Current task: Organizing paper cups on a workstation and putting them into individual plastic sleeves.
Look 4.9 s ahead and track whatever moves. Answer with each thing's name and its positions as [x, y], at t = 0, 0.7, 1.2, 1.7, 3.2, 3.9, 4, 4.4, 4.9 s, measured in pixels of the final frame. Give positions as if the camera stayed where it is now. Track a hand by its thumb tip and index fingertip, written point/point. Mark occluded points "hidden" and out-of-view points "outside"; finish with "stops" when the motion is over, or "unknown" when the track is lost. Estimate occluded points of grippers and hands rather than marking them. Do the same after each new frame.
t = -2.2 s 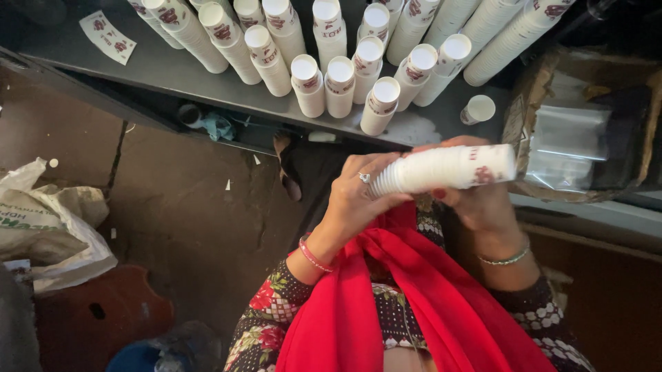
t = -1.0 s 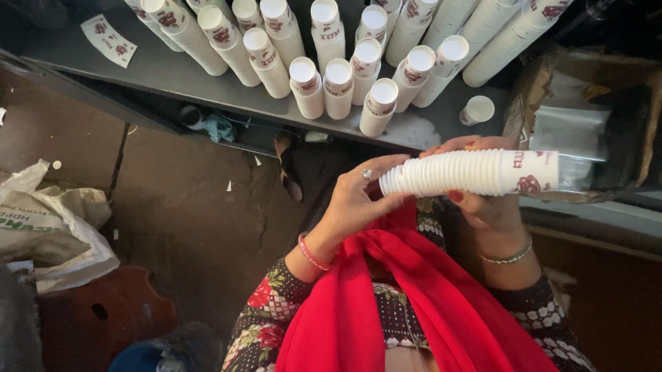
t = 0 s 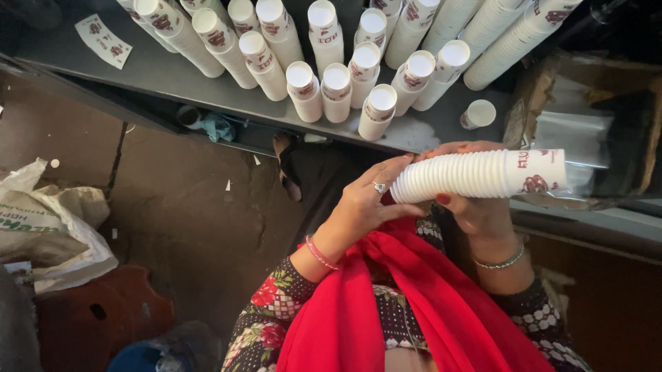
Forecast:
stack of white paper cups: [478, 174] [495, 148] [405, 130] [407, 127] [405, 114] stops
single paper cup: [478, 115] [478, 115] [478, 115] [478, 115] [425, 172] outside hidden hidden hidden
crumpled paper cup: hidden [399, 158] [364, 152] [380, 149] hidden hidden hidden hidden hidden
stack of white paper cups: [516, 45] [516, 45] [516, 45] [516, 45] [516, 45] [534, 13] [514, 26] [454, 101] [435, 103]
left hand: [421, 210]/[406, 159] [391, 169]/[395, 167] [371, 122]/[374, 106] [386, 121]/[387, 110] [404, 142]/[412, 141] [407, 158]/[409, 167] [409, 161]/[412, 170] [418, 151]/[420, 159] [425, 138]/[423, 151]
right hand: [438, 196]/[463, 151] [450, 163]/[480, 126] [393, 151]/[402, 126] [402, 148]/[410, 125] [430, 178]/[429, 145] outside [523, 18]/outside [457, 120]/[475, 84] [439, 135]/[460, 94]

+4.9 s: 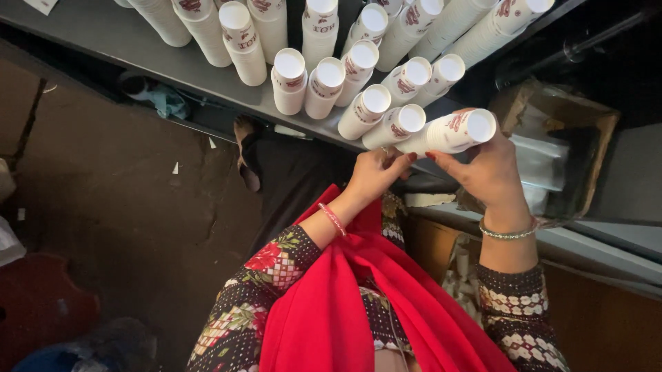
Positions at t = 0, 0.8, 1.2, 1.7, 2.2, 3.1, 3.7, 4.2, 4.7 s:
stack of white paper cups: [445, 134] [452, 99] stops
stack of white paper cups: [492, 34] [509, 12] [534, 15] [487, 134] [484, 138] [429, 143] [420, 148] [439, 133] [439, 133]
short stack of paper cups: hidden hidden hidden hidden hidden hidden [461, 141] [494, 69] [493, 72]
left hand: [412, 155]/[406, 167] [430, 150]/[415, 153] [415, 172]/[406, 170] [411, 160]/[405, 168] [425, 157]/[418, 166] [402, 161]/[392, 166] [416, 157]/[407, 160] [397, 175]/[386, 185] [413, 179]/[404, 187]
right hand: [429, 156]/[456, 118] [508, 20]/outside [491, 55]/[536, 10] [436, 158]/[454, 136] [439, 158]/[454, 137] [407, 166]/[419, 147] [446, 146]/[472, 125] [488, 80]/[495, 73] [549, 118]/[553, 111]

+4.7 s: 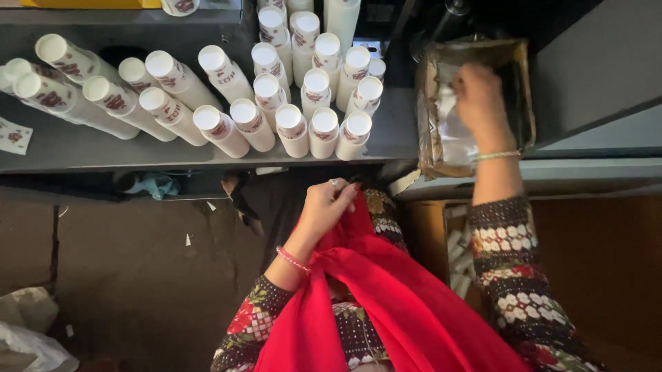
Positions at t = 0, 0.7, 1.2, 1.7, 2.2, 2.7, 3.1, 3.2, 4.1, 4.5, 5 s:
stack of white paper cups: [364, 97] [364, 97] [364, 97] [364, 97] [364, 97] [364, 97] [364, 97] [364, 97] [364, 97] [364, 97] [358, 128]
stack of white paper cups: [353, 136] [353, 136] [353, 136] [353, 136] [353, 136] [359, 150] [369, 234] [374, 241] hidden hidden hidden
clear plastic sleeve: [450, 103] [390, 200] [378, 214] [440, 218] [436, 237] [390, 103] [369, 236] [374, 241] hidden hidden hidden
clear plastic sleeve: hidden hidden hidden hidden hidden hidden hidden hidden hidden [355, 205] [352, 224]
left hand: [354, 185]/[352, 195] [342, 184]/[353, 176] [358, 196]/[368, 196] [363, 193]/[367, 184] [383, 230]/[373, 228] [338, 159]/[339, 156] [346, 168]/[348, 162] [349, 170]/[352, 165] [377, 179]/[376, 175] [331, 178]/[338, 177] [344, 195]/[335, 198]
right hand: [459, 87]/[459, 81] [415, 195]/[420, 190] [410, 206]/[414, 204] [378, 191]/[375, 190] [368, 192]/[374, 194] [375, 140]/[367, 127] [359, 176]/[357, 171] [360, 189]/[359, 183] [374, 245]/[373, 221] [381, 219]/[388, 225] [357, 128]/[370, 110]

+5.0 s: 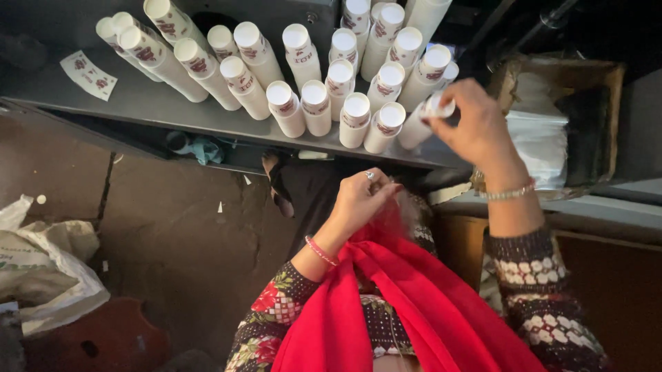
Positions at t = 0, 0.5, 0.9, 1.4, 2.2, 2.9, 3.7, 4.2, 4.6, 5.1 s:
stack of white paper cups: [425, 120] [415, 136] [415, 136] [415, 136] [404, 189] [505, 243] hidden hidden hidden hidden
stack of white paper cups: [425, 74] [425, 74] [425, 74] [425, 74] [425, 74] [425, 74] [425, 74] [425, 74] [425, 74] [423, 92]
clear plastic sleeve: [398, 215] [425, 234] [473, 256] [503, 162] [400, 204] [503, 243] hidden hidden hidden hidden
clear plastic sleeve: hidden hidden hidden hidden hidden hidden [529, 121] [505, 172] [450, 184] [413, 226]
left hand: [396, 185]/[386, 186] [418, 200]/[432, 179] [413, 201]/[411, 211] [410, 151]/[416, 149] [399, 149]/[400, 145] [434, 195]/[434, 192] [426, 167]/[427, 163] [462, 194]/[464, 195] [407, 151]/[407, 157] [395, 198]/[396, 194]
right hand: [425, 120]/[444, 102] [415, 211]/[416, 193] [422, 197]/[424, 199] [442, 126]/[443, 127] [420, 138]/[424, 136] [500, 232]/[503, 225] [526, 106]/[523, 111] [553, 154]/[553, 149] [514, 198]/[505, 191] [425, 93]/[442, 76]

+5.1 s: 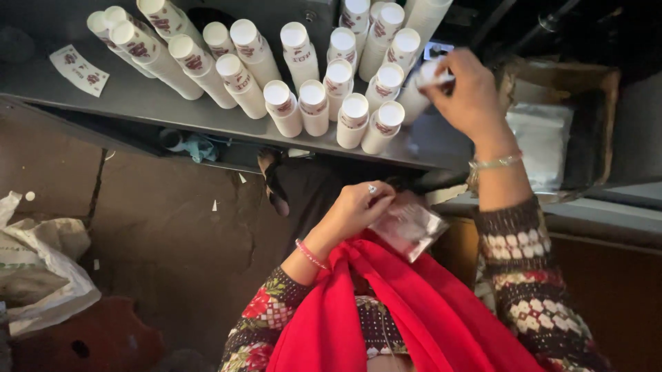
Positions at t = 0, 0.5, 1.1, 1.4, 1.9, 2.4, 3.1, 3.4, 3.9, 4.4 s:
stack of white paper cups: [420, 91] [412, 133] [412, 133] [412, 133] [412, 133] [412, 133] [408, 214] [395, 237] hidden hidden
clear plastic sleeve: [410, 226] [412, 221] [427, 212] [484, 233] [517, 237] [517, 85] [405, 219] [392, 241] hidden hidden
clear plastic sleeve: hidden hidden hidden hidden hidden hidden hidden hidden [527, 126] [537, 109]
left hand: [391, 199]/[392, 194] [404, 191]/[406, 184] [365, 162]/[369, 172] [410, 196]/[423, 180] [420, 218]/[414, 215] [401, 136]/[404, 132] [406, 182]/[412, 169] [423, 211]/[419, 200] [401, 181]/[401, 183] [401, 179]/[401, 182]
right hand: [422, 92]/[440, 74] [411, 211]/[414, 196] [531, 222]/[510, 215] [415, 207]/[412, 205] [419, 191]/[422, 194] [429, 106]/[430, 105] [424, 165]/[427, 160] [417, 234]/[425, 213] [542, 91]/[544, 88] [575, 68]/[571, 65]

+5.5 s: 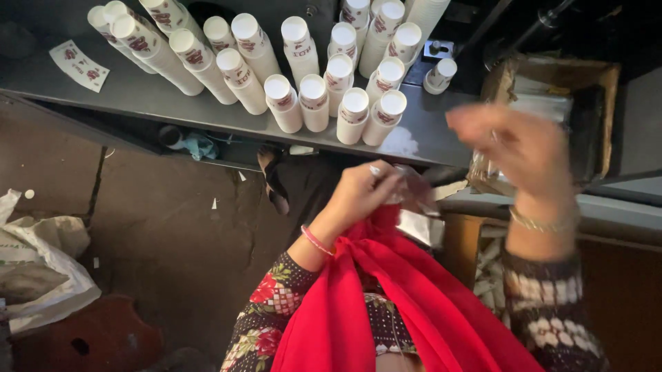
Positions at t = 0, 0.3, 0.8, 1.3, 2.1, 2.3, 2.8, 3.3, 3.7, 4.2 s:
stack of white paper cups: [385, 79] [385, 80] [414, 130] [413, 125] [413, 129] [414, 130] stops
few nested paper cups: hidden hidden hidden hidden [429, 118] [454, 98] [453, 66] stops
clear plastic sleeve: [416, 207] [410, 208] [413, 213] [403, 200] [410, 165] [411, 167] [436, 190] [435, 214] [440, 227] [478, 137]
left hand: [395, 174]/[390, 175] [394, 197]/[394, 193] [401, 208]/[407, 203] [391, 186]/[400, 166] [396, 160]/[413, 136] [394, 163]/[411, 142] [410, 201]/[415, 188] [408, 189]/[414, 181] [425, 216]/[417, 215] [401, 131]/[404, 129]
right hand: [468, 138]/[463, 133] [390, 86]/[389, 64] [430, 140]/[439, 122] [417, 187]/[418, 178] [426, 130]/[436, 120] [448, 111]/[467, 102] [475, 87]/[484, 85] [451, 202]/[444, 200] [426, 186]/[429, 187] [434, 99]/[436, 98]

